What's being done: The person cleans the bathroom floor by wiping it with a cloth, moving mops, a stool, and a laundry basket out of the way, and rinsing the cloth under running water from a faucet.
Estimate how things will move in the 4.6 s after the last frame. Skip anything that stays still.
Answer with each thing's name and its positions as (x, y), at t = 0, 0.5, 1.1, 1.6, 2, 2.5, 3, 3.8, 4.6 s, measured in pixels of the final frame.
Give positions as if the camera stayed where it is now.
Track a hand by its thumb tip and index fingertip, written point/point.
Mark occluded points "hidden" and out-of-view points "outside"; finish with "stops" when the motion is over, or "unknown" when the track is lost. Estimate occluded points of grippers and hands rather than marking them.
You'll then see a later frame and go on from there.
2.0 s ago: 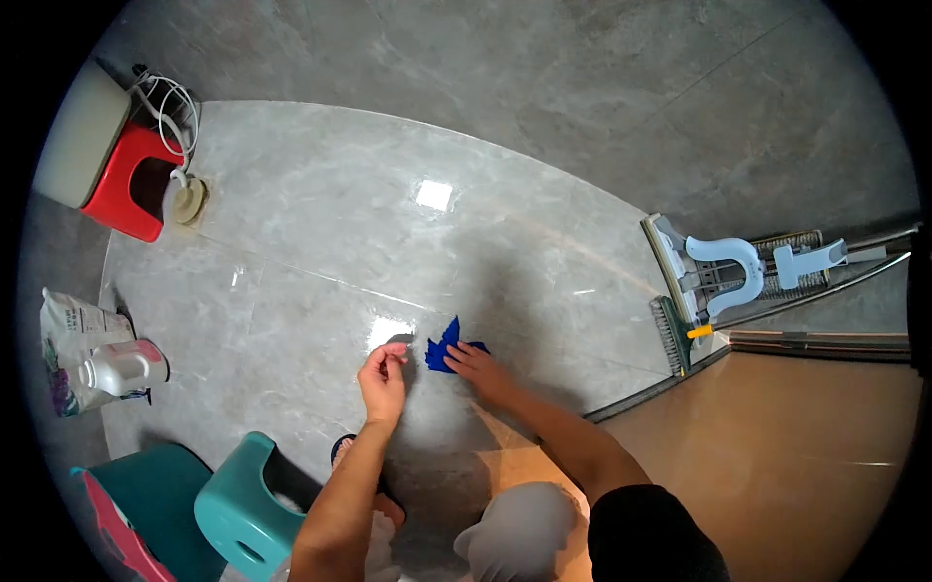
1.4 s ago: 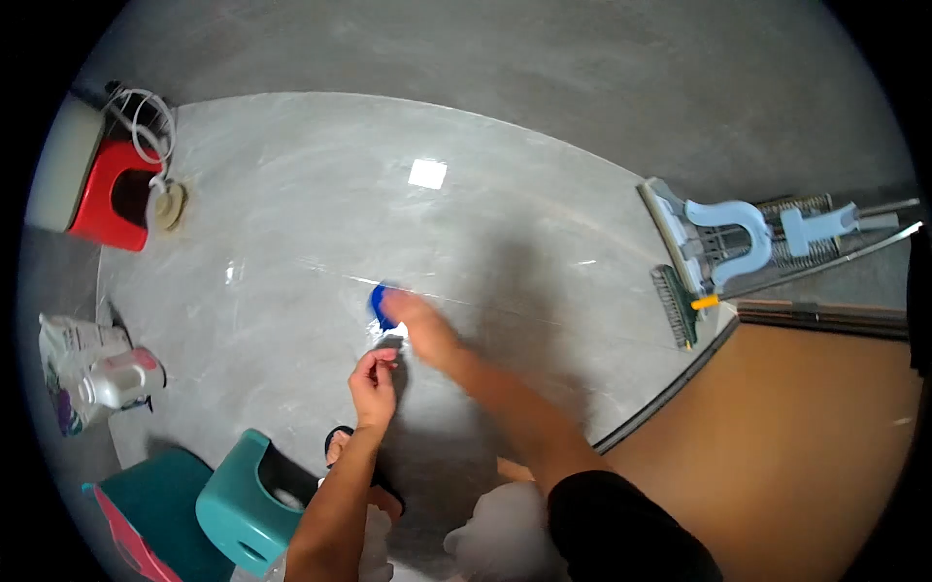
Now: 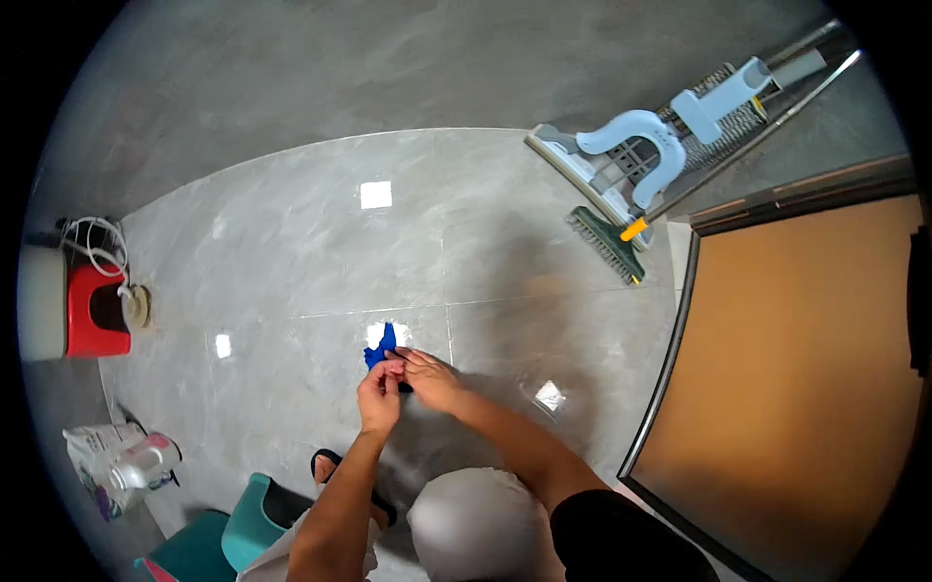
blue cleaning cloth: (386, 354) (494, 351) (609, 325) (636, 321) (595, 352) (563, 377) (645, 362) (597, 369) (570, 407)
left hand: (390, 372)/(400, 365) (445, 353)/(456, 345) (525, 355)/(532, 355) (582, 368)/(590, 367) (574, 385)/(580, 386) (533, 388)/(540, 388) (569, 389)/(575, 390) (529, 395)/(537, 396) (476, 375)/(484, 375)
right hand: (415, 380)/(391, 364) (520, 382)/(522, 349) (583, 340)/(611, 317) (622, 334)/(643, 314) (575, 381)/(593, 350) (555, 406)/(562, 378) (630, 373)/(650, 357) (573, 392)/(596, 363) (546, 413)/(571, 395)

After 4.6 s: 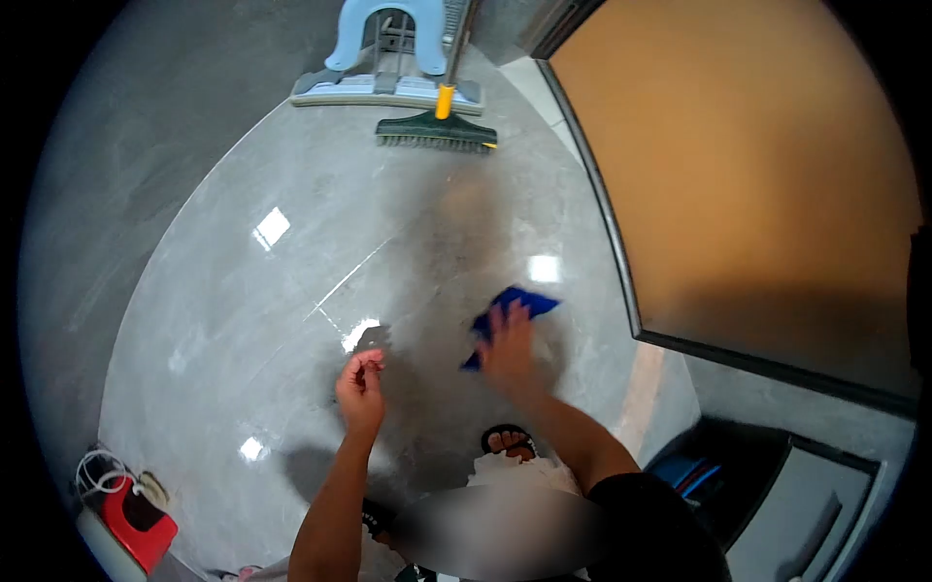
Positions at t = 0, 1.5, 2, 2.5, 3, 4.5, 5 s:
blue cleaning cloth: (505, 319) (640, 402) (616, 398) (597, 310) (641, 317) (685, 384) (694, 402)
dark-framed frosted glass door: (735, 182) (805, 204) (748, 23) (717, 245) stops
left hand: (371, 360)/(379, 355) (614, 410)/(619, 383) (537, 427)/(511, 396) (564, 414)/(558, 376) (575, 411)/(578, 378) (618, 428)/(629, 402) (630, 430)/(640, 405)
right hand: (484, 339)/(497, 306) (637, 409)/(659, 384) (594, 421)/(614, 399) (584, 335)/(593, 308) (627, 329)/(640, 307) (670, 384)/(685, 370) (691, 399)/(704, 397)

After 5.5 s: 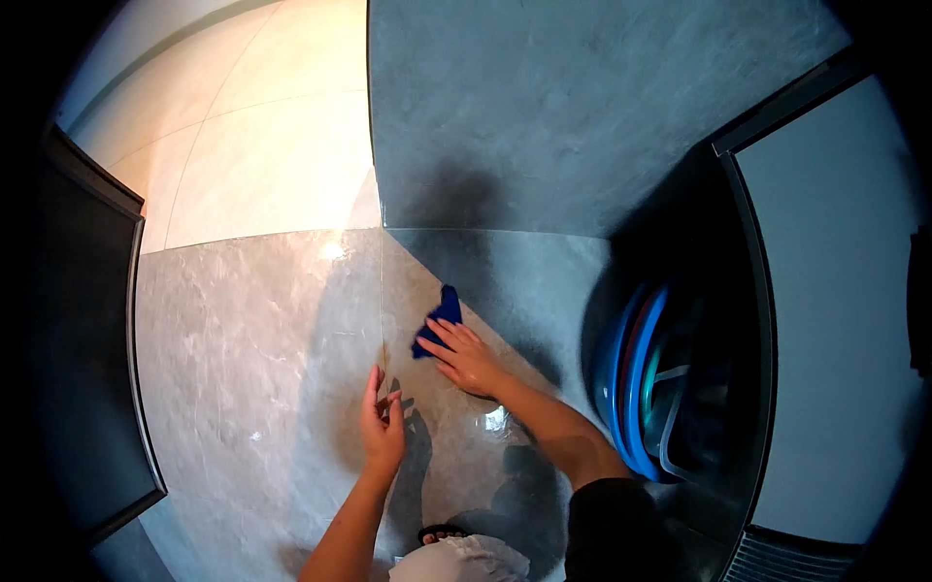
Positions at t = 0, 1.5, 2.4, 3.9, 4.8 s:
blue cleaning cloth: (438, 326) (272, 437) (263, 506) (219, 544) (251, 509)
left hand: (395, 401)/(374, 366) (279, 512)/(253, 498) (273, 537)/(251, 529) outside outside
right hand: (442, 360)/(429, 331) (296, 451)/(275, 447) (293, 517)/(265, 515) (242, 555)/(223, 551) (272, 517)/(250, 514)

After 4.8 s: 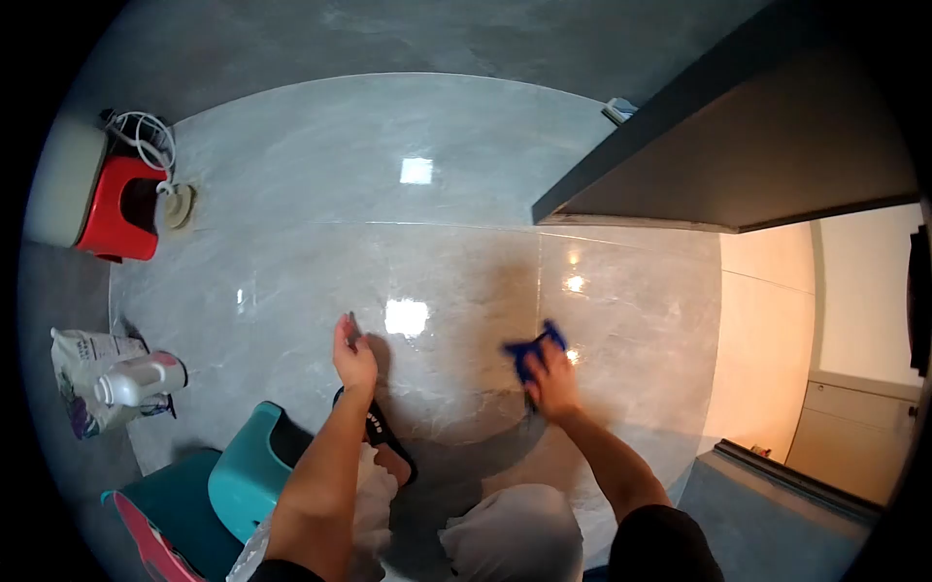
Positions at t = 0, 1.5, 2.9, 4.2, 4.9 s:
blue cleaning cloth: (536, 355) (283, 339) (354, 225) (334, 263) (349, 310)
left hand: (360, 341)/(348, 315) (309, 378)/(309, 368) (320, 384)/(311, 368) (338, 386)/(324, 372) (350, 397)/(335, 385)
right hand: (528, 383)/(528, 351) (312, 360)/(283, 351) (346, 254)/(334, 220) (332, 295)/(312, 264) (370, 319)/(340, 306)

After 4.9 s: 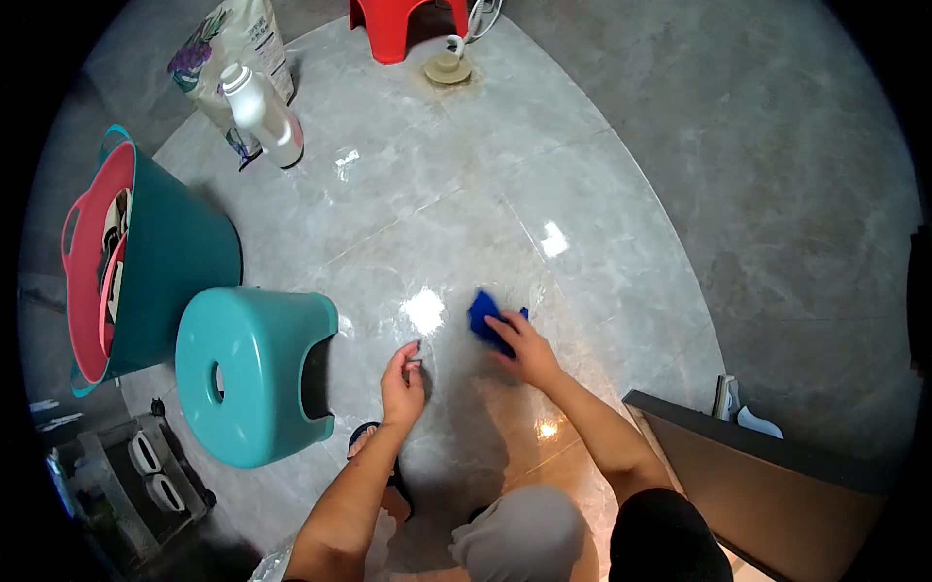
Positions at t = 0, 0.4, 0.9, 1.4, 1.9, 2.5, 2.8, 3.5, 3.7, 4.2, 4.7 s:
blue cleaning cloth: (492, 322) (501, 246) (460, 260) (530, 341) (521, 363) (600, 337) (504, 285) (462, 372) stops
nested pink and teal laundry baskets with clothes: (138, 262) (138, 262) (138, 262) (138, 262) (138, 262) (138, 262) (138, 262) (138, 262) (138, 262) (135, 271) (148, 294)
left hand: (413, 366)/(414, 346) (395, 369)/(396, 347) (361, 370)/(357, 348) (386, 366)/(386, 345) (429, 364)/(433, 344) (459, 362)/(464, 342) (444, 364)/(451, 345) (300, 295)/(312, 281) (127, 337)/(147, 332) (116, 376)/(119, 376) (130, 404)/(141, 402)
right hand: (501, 347)/(497, 317) (484, 259)/(500, 233) (431, 288)/(434, 253) (509, 372)/(510, 336) (513, 395)/(499, 370) (576, 339)/(600, 321) (482, 313)/(484, 279) (306, 341)/(306, 325) (167, 329)/(188, 307) (130, 305)/(143, 281) (114, 360)/(133, 338)

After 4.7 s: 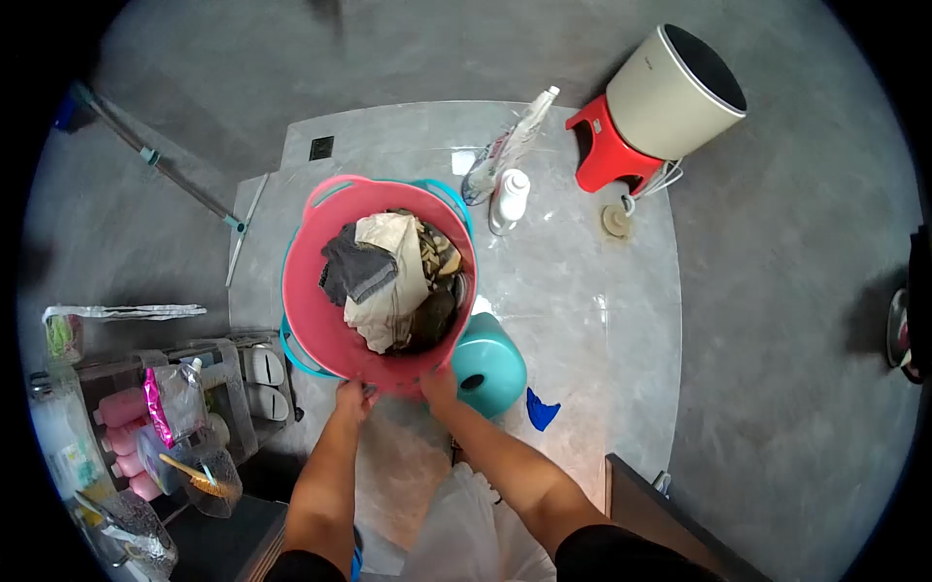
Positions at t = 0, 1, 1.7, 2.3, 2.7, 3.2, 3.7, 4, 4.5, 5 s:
nested pink and teal laundry baskets with clothes: (380, 284) (603, 288) (687, 365) stops
teal plastic stool: (485, 370) (485, 370) (485, 370) (485, 370) (485, 370) (482, 375) (517, 353) (561, 348) (593, 361) (588, 379)
left hand: (362, 368)/(360, 365) (566, 426)/(547, 396) (676, 416)/(665, 401) (596, 439)/(588, 420) (515, 424)/(500, 402) (466, 396)/(430, 398) (502, 378)/(464, 365) (537, 374)/(513, 348) (568, 393)/(560, 363) (566, 387)/(564, 356)
right hand: (419, 362)/(431, 349) (654, 438)/(654, 426) (694, 439)/(696, 434) (640, 434)/(630, 430) (563, 410)/(570, 395) (522, 386)/(537, 369) (548, 383)/(572, 365) (592, 386)/(609, 369) (607, 397)/(631, 385) (601, 413)/(622, 410)

